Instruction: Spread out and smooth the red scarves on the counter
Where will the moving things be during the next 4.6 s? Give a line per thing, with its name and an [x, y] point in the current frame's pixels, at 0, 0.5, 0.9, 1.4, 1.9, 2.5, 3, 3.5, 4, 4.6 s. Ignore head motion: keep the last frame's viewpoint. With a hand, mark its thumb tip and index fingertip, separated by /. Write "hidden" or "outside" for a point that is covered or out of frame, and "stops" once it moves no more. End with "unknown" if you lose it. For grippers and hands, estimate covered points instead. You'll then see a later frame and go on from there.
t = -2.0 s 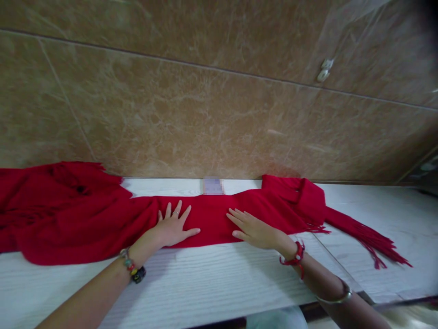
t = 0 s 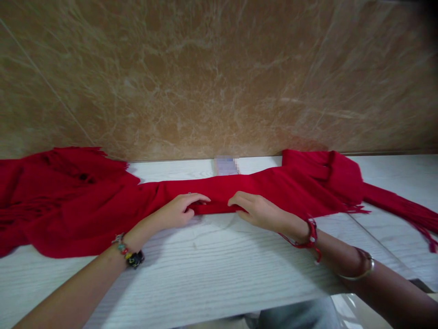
long red fringed scarf: [198, 192] [200, 192] [195, 193] [194, 195] [188, 194] stops
left hand: [189, 211]/[211, 203] [205, 210]/[210, 201] [204, 207]/[208, 204] [190, 208]/[200, 203] [192, 208]/[198, 198] [178, 198]/[191, 185] [188, 204]/[192, 195] [184, 196]/[191, 193] [182, 200]/[185, 196] [180, 201]/[185, 200]
right hand: [237, 210]/[227, 208] [233, 204]/[230, 207] [220, 216]/[215, 204] [217, 206]/[214, 209] [215, 204]/[212, 208] [218, 200]/[216, 200] [203, 196]/[199, 198] [199, 201]/[198, 197] [196, 199]/[196, 202] [197, 201]/[194, 200]

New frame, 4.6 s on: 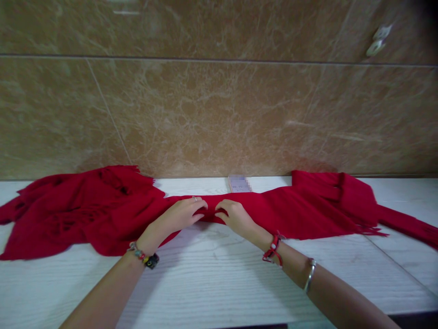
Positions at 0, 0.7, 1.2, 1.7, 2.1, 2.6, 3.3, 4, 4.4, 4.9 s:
long red fringed scarf: [211, 207] [211, 216] [215, 218] [218, 217] [217, 216] [217, 217] [219, 219] [220, 219] [218, 218] [216, 219]
left hand: [203, 213]/[207, 212] [191, 236]/[203, 241] [215, 220]/[222, 220] [214, 226]/[224, 215] [213, 216]/[219, 208] [216, 225]/[226, 218] [210, 213]/[219, 205] [208, 224]/[219, 215] [209, 227]/[225, 223] [195, 223]/[205, 218]
right hand: [216, 214]/[214, 213] [234, 240]/[234, 244] [233, 240]/[231, 243] [232, 241]/[232, 245] [234, 237]/[231, 239] [235, 242]/[233, 244] [232, 247]/[232, 248] stops

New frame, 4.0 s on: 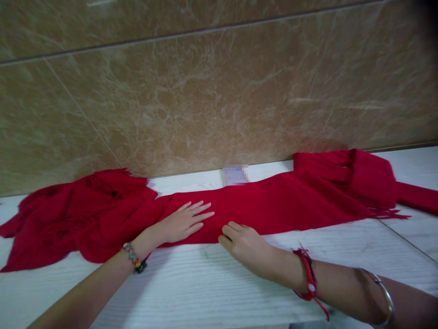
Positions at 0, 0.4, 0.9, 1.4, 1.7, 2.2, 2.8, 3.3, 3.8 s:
left hand: [199, 222]/[211, 212] [199, 226]/[216, 220] [185, 223]/[196, 216] [187, 206]/[189, 194] [211, 234]/[218, 215] [211, 237]/[209, 207] [210, 237]/[207, 205] [194, 238]/[198, 210] [204, 214]/[206, 200]
right hand: [225, 244]/[224, 245] [225, 243]/[224, 245] [224, 243]/[224, 247] [224, 243]/[224, 247] [225, 242]/[225, 245] [242, 224]/[234, 212] [255, 221]/[246, 206] [256, 229]/[245, 211] [241, 216]/[238, 196]

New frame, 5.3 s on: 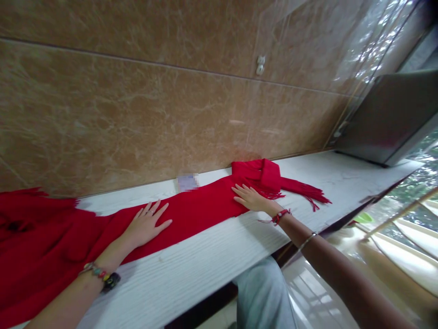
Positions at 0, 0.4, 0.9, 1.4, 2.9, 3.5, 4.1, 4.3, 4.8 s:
long red fringed scarf: [177, 218] [175, 219] [166, 223] [165, 223] [210, 178] [235, 193] [231, 196] stops
left hand: [170, 222]/[166, 204] [164, 223]/[163, 206] [166, 207]/[169, 199] [164, 203]/[166, 202] [212, 149]/[214, 145] unknown
right hand: [238, 200]/[231, 197] [237, 196]/[229, 194] [190, 241]/[185, 239] [185, 242]/[187, 244] [252, 175]/[248, 181] [271, 193]/[268, 196] stops

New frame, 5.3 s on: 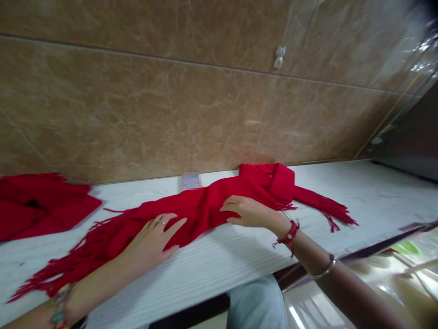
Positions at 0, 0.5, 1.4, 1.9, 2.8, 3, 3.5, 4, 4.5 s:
long red fringed scarf: [202, 208] [173, 221] [178, 219] [198, 208] [231, 198] [229, 201] [216, 197] [189, 206] [190, 200]
left hand: [176, 244]/[186, 222] [114, 232]/[121, 216] [103, 212]/[103, 199] [184, 178]/[185, 176] [243, 162]/[243, 160] [244, 171]/[246, 166] [223, 210]/[223, 193] [173, 217]/[183, 208] [167, 210]/[173, 209]
right hand: [228, 219]/[220, 213] [185, 220]/[179, 214] [213, 188]/[210, 185] [258, 183]/[261, 184] [272, 196]/[268, 192] [272, 201]/[267, 196] [261, 189]/[253, 182] [215, 221]/[204, 213] [218, 205]/[209, 205]

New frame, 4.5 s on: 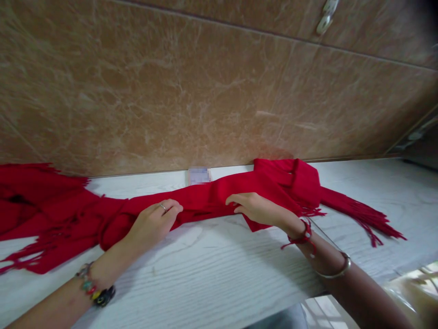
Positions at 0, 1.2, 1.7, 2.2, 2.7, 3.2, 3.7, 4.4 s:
long red fringed scarf: [202, 201] [196, 202] [193, 206] [186, 210] [188, 211] [190, 209] [192, 206] [197, 209]
left hand: [175, 213]/[181, 211] [127, 189]/[155, 178] [93, 227]/[110, 209] [79, 183]/[83, 188] [205, 237]/[214, 204] [217, 221]/[220, 206] [214, 227]/[213, 229] [212, 234]/[211, 236]
right hand: [235, 209]/[225, 207] [237, 205]/[234, 213] [241, 210]/[238, 213] [242, 215]/[239, 218] [241, 217]/[232, 211] [241, 216]/[240, 220] [246, 194]/[241, 181] [251, 202]/[246, 183]

